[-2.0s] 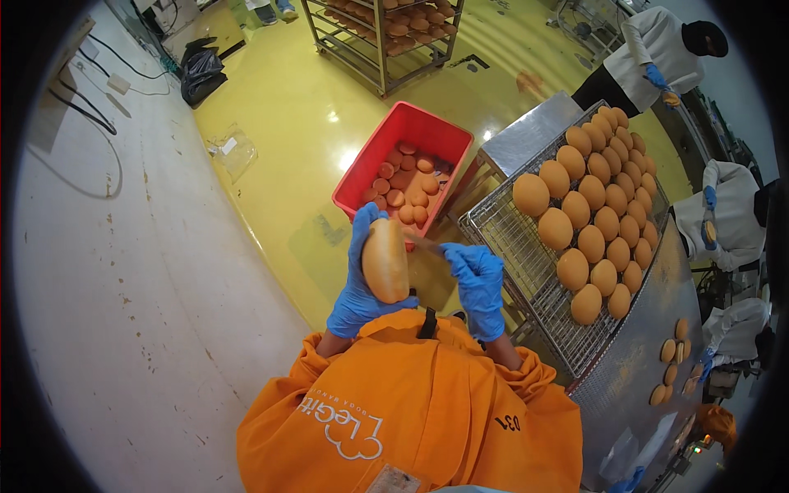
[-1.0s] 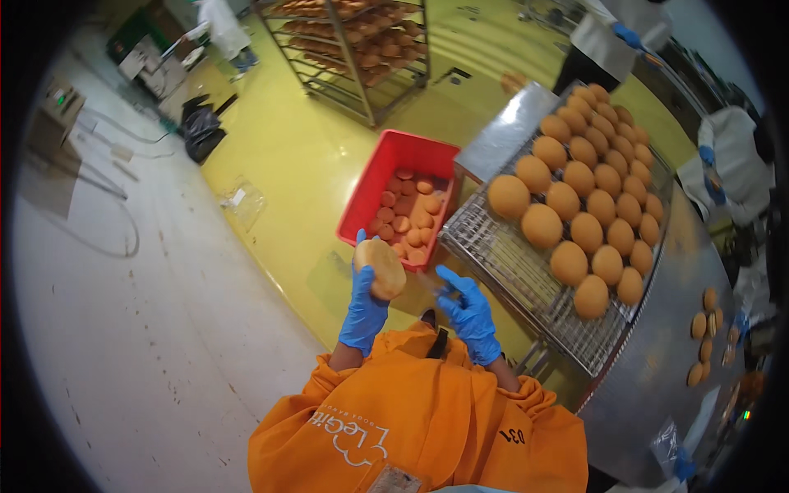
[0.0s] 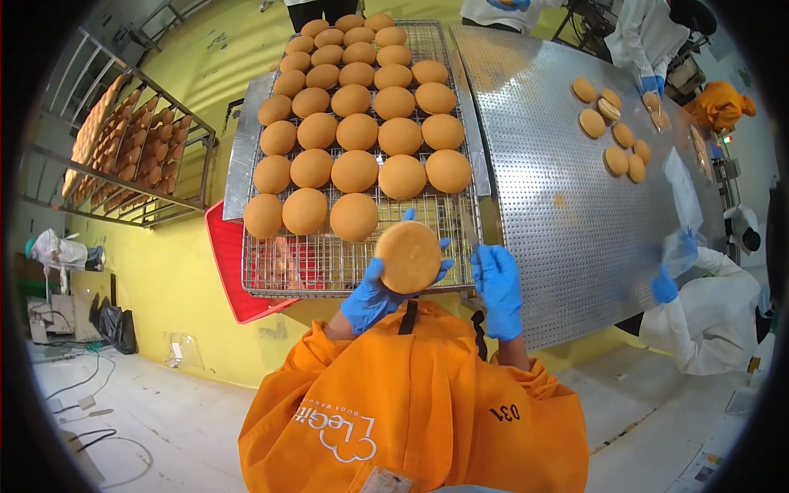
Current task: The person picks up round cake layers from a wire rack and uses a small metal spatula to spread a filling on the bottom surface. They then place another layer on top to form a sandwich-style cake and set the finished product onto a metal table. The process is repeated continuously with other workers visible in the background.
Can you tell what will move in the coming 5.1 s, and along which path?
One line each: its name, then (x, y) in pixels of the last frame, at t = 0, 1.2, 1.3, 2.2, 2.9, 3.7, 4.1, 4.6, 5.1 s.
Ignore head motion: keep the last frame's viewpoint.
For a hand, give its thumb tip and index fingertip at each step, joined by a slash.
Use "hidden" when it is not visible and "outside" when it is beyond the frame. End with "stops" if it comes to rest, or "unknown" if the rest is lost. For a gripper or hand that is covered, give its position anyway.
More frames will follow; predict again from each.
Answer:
black-handled metal spatula knife: (475, 246) (460, 264) (463, 267) (477, 284) (466, 263) (475, 285) (493, 251) (467, 267) (515, 253)
round golden cake: (408, 256) (408, 263) (408, 262) (399, 281) (406, 296) (405, 287) (398, 289) (400, 269) (544, 187)
left hand: (395, 262)/(412, 212) (417, 300)/(402, 219) (416, 297)/(403, 219) (404, 318)/(409, 244) (370, 278)/(418, 245) (415, 319)/(410, 240) (367, 282)/(416, 241) (376, 254)/(398, 235) (383, 216)/(364, 178)
right hand: (482, 250)/(471, 259) (450, 272)/(470, 282) (457, 275)/(478, 285) (463, 285)/(480, 287) (463, 274)/(462, 257) (459, 286)/(476, 287) (486, 258)/(494, 263) (450, 279)/(463, 263) (544, 205)/(518, 205)

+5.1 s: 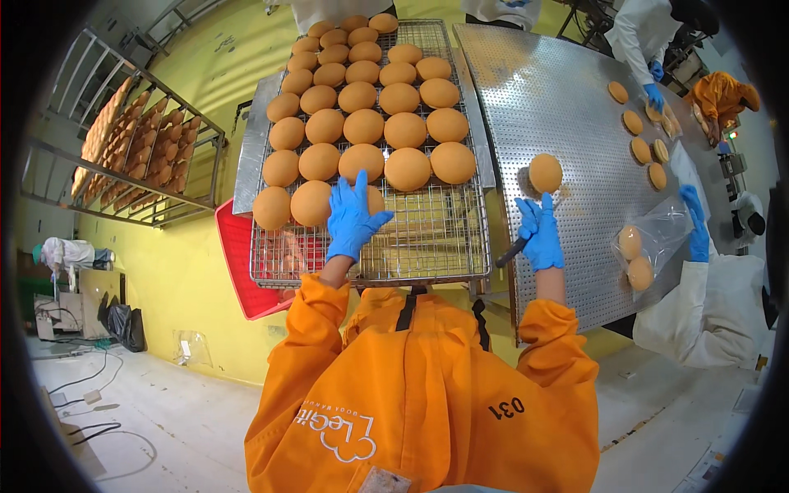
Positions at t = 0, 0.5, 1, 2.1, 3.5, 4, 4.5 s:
black-handled metal spatula knife: (520, 244) (462, 262) (438, 249) (423, 270) (479, 266) (408, 277) (412, 283)
round golden cake: (545, 174) (574, 88) stops
round golden cake: (362, 203) (402, 238) (399, 249) (392, 263) (591, 123) stops
round golden cake: (312, 203) (312, 203) (312, 203) (312, 203) (351, 218) (378, 255) (388, 272)
left hand: (389, 207)/(370, 170) (351, 218)/(404, 204) (366, 226)/(399, 211) (408, 271)/(389, 215) (335, 217)/(347, 183) (351, 246)/(378, 222) (367, 251)/(398, 249)
right hand: (548, 195)/(523, 196) (442, 251)/(451, 256) (427, 259)/(436, 263) (403, 279)/(426, 273) (492, 213)/(466, 235) (402, 272)/(418, 272) (404, 278)/(421, 280)

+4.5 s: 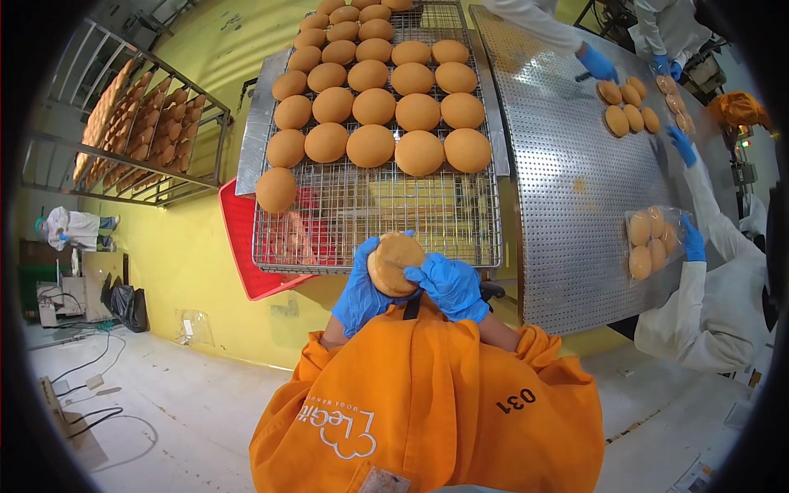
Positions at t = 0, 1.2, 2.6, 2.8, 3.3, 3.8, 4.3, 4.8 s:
black-handled metal spatula knife: (419, 272) (413, 263) (417, 286) (428, 269) (527, 250) (422, 248) (419, 250) (414, 259)
round golden cake: (396, 264) (355, 248) (402, 249) (431, 234) (570, 167) (621, 155) stops
round golden cake: (276, 190) (276, 190) (276, 190) (276, 190) (280, 180) (363, 229) (355, 240) (364, 241)
left hand: (374, 238)/(406, 236) (341, 261)/(324, 214) (383, 247)/(389, 212) (399, 230)/(413, 204) (298, 183)/(274, 160) (317, 225)/(365, 181) (321, 228)/(356, 199) (336, 221)/(367, 202)
right hand: (412, 267)/(428, 269) (406, 275)/(422, 276) (407, 280)/(428, 238) (428, 261)/(443, 224) (569, 202)/(535, 202) (421, 255)/(432, 259) (417, 256)/(434, 260) (400, 269)/(427, 266)

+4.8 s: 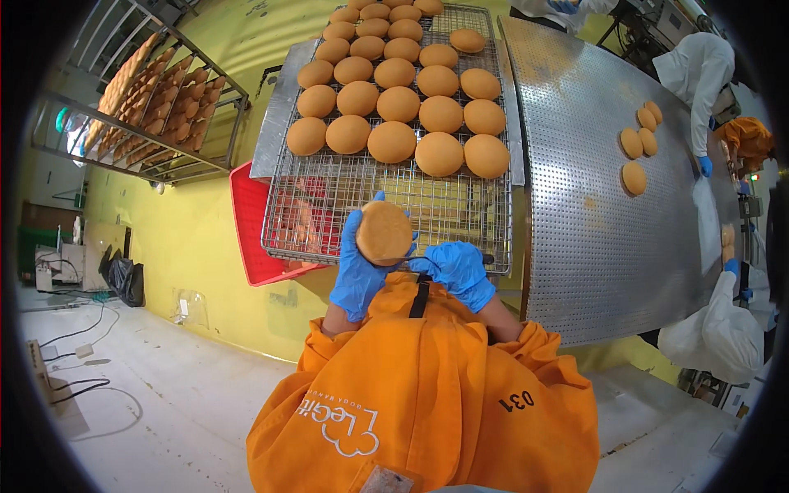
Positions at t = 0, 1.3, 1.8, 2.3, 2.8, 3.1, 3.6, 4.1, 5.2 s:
black-handled metal spatula knife: (425, 259) (410, 235) (438, 216) (559, 251) (528, 237) (507, 236) (504, 246) (531, 224) (555, 241)
round golden cake: (383, 233) (370, 196) (410, 202) (631, 139) stops
round golden cake: (486, 155) (486, 155) (486, 155) (494, 161) (523, 219) (495, 201) (506, 192) (543, 219) (584, 184)
left hand: (353, 212)/(384, 197) (393, 241)/(380, 174) (427, 253)/(412, 179) (507, 182)/(500, 138) (503, 215)/(502, 178) (489, 229)/(444, 165) (491, 226)/(430, 160) (513, 269)/(496, 180) (454, 158)/(450, 125)
right hand: (411, 267)/(437, 267) (398, 235)/(422, 238) (441, 221)/(438, 212) (576, 225)/(559, 214) (519, 245)/(522, 253) (505, 248)/(504, 259) (506, 254)/(510, 266) (525, 233)/(524, 246) (585, 205)/(565, 201)

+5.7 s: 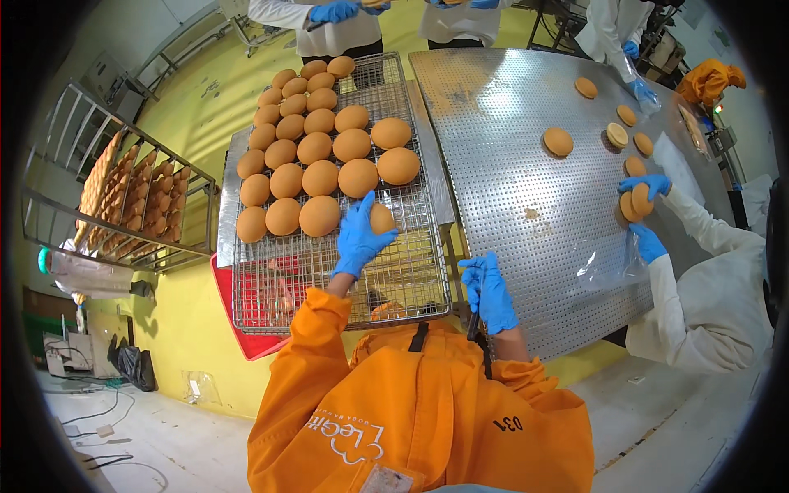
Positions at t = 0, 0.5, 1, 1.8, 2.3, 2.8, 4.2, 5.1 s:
black-handled metal spatula knife: (477, 302) (430, 281) (428, 282) (448, 272) (456, 271) (427, 276) (449, 280) (438, 293)
round golden cake: (376, 219) (389, 278) (398, 291) (395, 286) (385, 290) (388, 282) (388, 288) (381, 295)
left hand: (392, 229)/(373, 195) (357, 258)/(390, 242) (377, 267)/(407, 260) (415, 316)/(399, 246) (381, 299)/(397, 247) (359, 271)/(394, 247) (411, 318)/(390, 249) (401, 338)/(383, 250)
right hand: (490, 254)/(465, 265) (421, 283)/(434, 288) (410, 286)/(428, 291) (430, 283)/(454, 288) (439, 273)/(455, 274) (422, 292)/(417, 266) (431, 289)/(440, 280) (429, 298)/(435, 291)

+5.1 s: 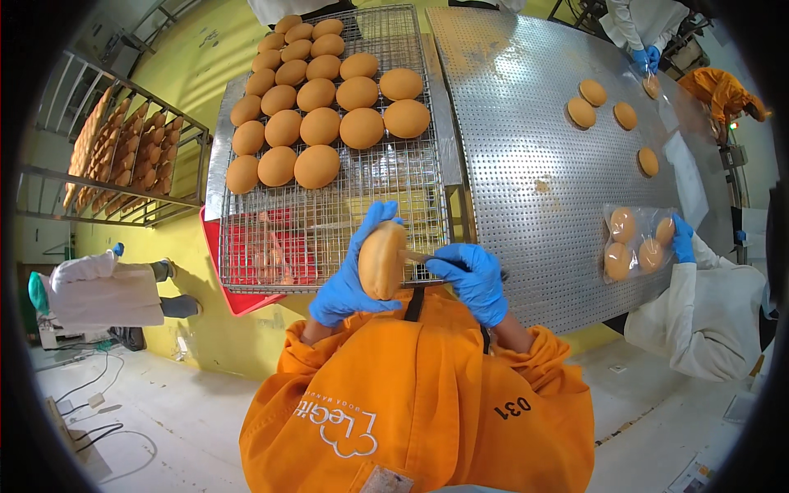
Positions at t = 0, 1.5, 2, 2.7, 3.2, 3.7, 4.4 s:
black-handled metal spatula knife: (441, 260) (469, 255) (466, 257) (455, 258) (494, 234) (473, 249) (473, 263)
round golden cake: (382, 260) (385, 270) (385, 270) (400, 259) (388, 260) (404, 253) (399, 240)
left hand: (400, 308)/(387, 209) (395, 311)/(403, 227) (395, 312)/(404, 230) (395, 283)/(405, 213) (361, 259)/(414, 218) (421, 294)/(411, 209) (409, 266)/(387, 199)
right hand: (431, 265)/(438, 258) (444, 265)/(464, 262) (445, 268)/(462, 265) (449, 263)/(435, 233) (476, 237)/(477, 212) (448, 257)/(454, 230) (444, 261)/(454, 237)

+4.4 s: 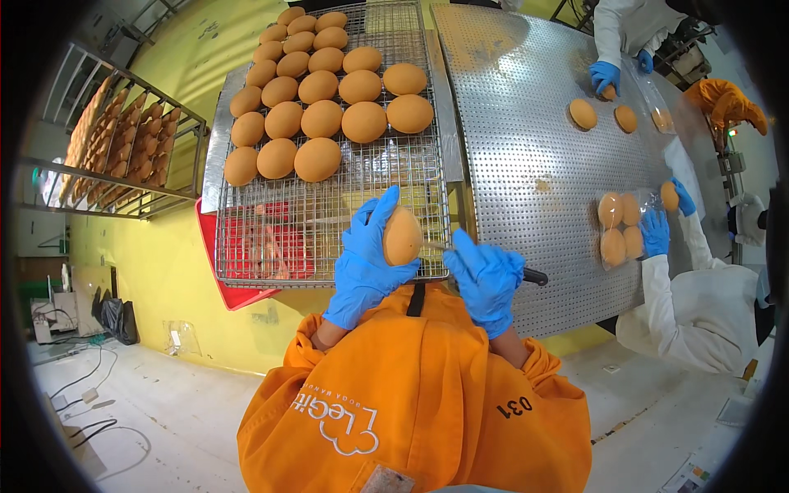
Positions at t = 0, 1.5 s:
black-handled metal spatula knife: (475, 260) (444, 256)
left hand: (410, 263)/(389, 194) (411, 299)/(407, 204)

